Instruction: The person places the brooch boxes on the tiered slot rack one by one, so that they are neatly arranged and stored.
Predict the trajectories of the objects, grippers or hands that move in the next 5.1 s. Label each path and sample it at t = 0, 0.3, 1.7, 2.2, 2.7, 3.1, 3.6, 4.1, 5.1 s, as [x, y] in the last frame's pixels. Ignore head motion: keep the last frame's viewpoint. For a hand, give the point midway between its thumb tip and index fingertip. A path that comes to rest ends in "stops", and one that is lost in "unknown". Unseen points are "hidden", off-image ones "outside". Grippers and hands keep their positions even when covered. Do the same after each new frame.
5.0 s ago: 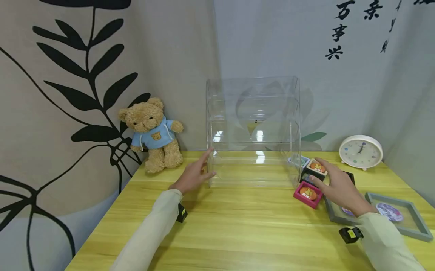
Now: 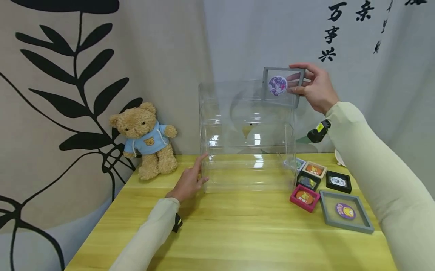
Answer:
large gray frame box with purple-white brooch: [282, 87] [269, 77] [253, 82] [259, 83] [243, 83] [229, 83] [219, 84] stops
right hand: [286, 79] [273, 69] [253, 70] [267, 67] [250, 78] [237, 89] [224, 97] [250, 109] [333, 185]

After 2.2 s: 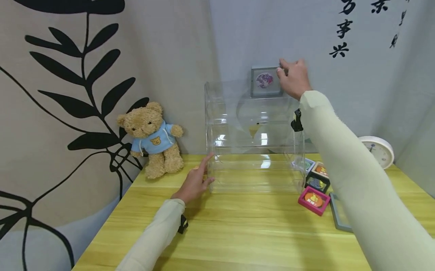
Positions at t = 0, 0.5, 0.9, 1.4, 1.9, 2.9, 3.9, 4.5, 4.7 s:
large gray frame box with purple-white brooch: [266, 81] [250, 81] [236, 81] [225, 82] stops
large gray frame box with purple-yellow brooch: [341, 215] [341, 215] [341, 215] [341, 215] [341, 215] [341, 215] [352, 210] [347, 199] [345, 194]
right hand: [275, 64] [258, 76] [244, 87] [230, 96] [257, 108] [345, 187] [360, 199] unknown

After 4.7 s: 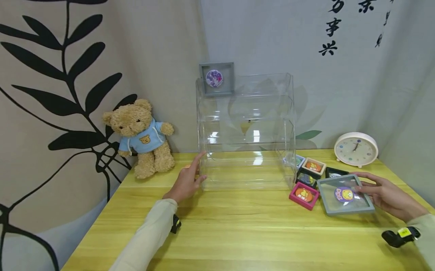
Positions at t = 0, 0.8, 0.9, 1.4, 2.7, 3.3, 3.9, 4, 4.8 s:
large gray frame box with purple-yellow brooch: [345, 194] [345, 180] [342, 177] [328, 155] [270, 68] [263, 74] [258, 75] stops
right hand: [351, 180] [352, 165] [348, 162] [336, 142] [269, 58] [261, 65] [257, 59] [258, 59] [266, 66]

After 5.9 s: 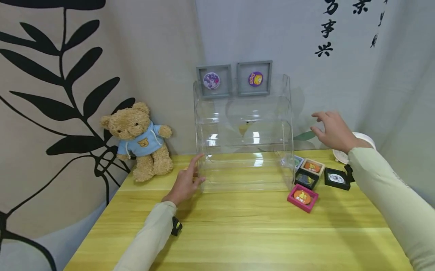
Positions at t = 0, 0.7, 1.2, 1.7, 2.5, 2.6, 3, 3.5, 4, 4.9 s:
small black box with white brooch: [337, 178] [337, 178] [338, 180] [337, 176] [335, 168] [334, 166] [317, 151] [285, 129] [261, 102] [244, 110]
right hand: [306, 123] [330, 173] [331, 176] [327, 174] [333, 161] [332, 157] [317, 143] [285, 121] [259, 98] [246, 102]

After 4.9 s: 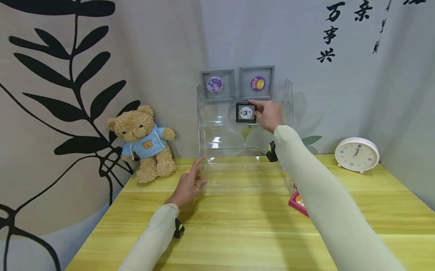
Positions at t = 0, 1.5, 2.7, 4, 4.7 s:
small black box with white brooch: [246, 113] [218, 114] stops
right hand: [248, 106] [256, 143] [311, 179] [307, 184] [308, 184]

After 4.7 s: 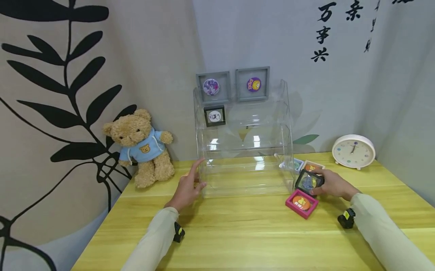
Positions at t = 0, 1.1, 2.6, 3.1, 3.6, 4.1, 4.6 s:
small black box with blue-yellow brooch: [309, 183] [312, 158] [260, 108] [250, 104] [246, 111] [244, 111] [238, 114]
right hand: [306, 182] [312, 151] [258, 104] [248, 99] [243, 104] [242, 105] [239, 108]

